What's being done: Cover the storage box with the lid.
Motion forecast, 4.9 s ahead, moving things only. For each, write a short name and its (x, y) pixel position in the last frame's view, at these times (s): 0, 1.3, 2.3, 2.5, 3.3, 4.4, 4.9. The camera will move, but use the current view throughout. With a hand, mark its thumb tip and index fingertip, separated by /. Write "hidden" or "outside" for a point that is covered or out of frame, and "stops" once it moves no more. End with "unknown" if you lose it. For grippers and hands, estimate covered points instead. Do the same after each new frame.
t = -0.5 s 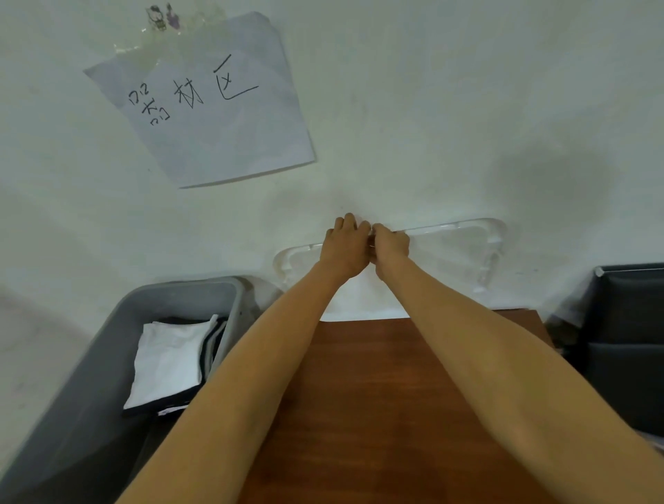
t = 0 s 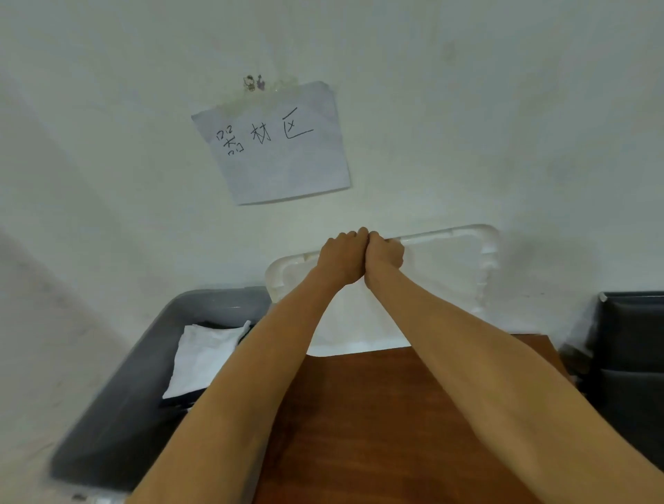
white plastic box lid: (382, 298) (100, 342) (158, 366) (166, 365) (178, 375) (174, 376) (173, 377)
left hand: (361, 253)/(359, 240) (56, 281)/(46, 278) (220, 387)/(207, 344) (234, 371)/(219, 341) (239, 381)/(230, 361) (155, 437)/(131, 423) (119, 476)/outside
right hand: (371, 241)/(369, 244) (63, 239)/(67, 245) (210, 347)/(220, 350) (222, 344)/(232, 351) (236, 348)/(251, 368) (203, 394)/(219, 350) (129, 466)/(124, 434)

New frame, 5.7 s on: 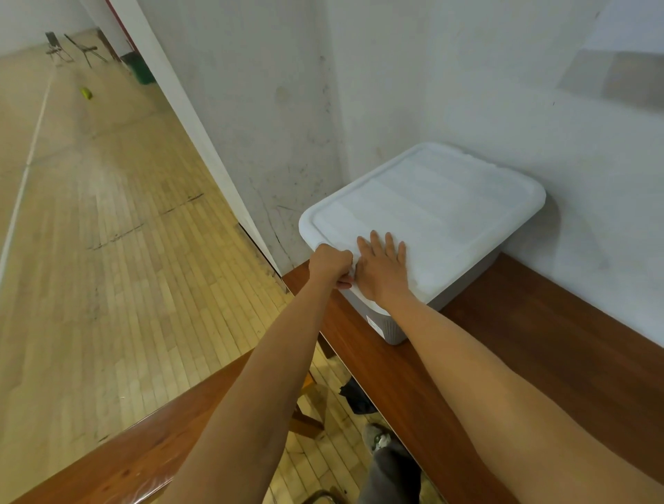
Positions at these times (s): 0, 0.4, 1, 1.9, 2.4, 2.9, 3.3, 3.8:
white plastic box lid: (420, 217) (421, 217) (418, 218) (402, 240) stops
left hand: (343, 261)/(344, 267) (349, 255)/(348, 262) (368, 224)/(366, 226) (468, 173)/(466, 157) (467, 180)/(461, 161) stops
right hand: (358, 260)/(363, 234) (351, 271)/(364, 234) (370, 240)/(376, 227) (474, 162)/(489, 168) (467, 162)/(490, 178) (467, 165)/(492, 160) (473, 164)/(487, 160) (472, 169)/(484, 164)

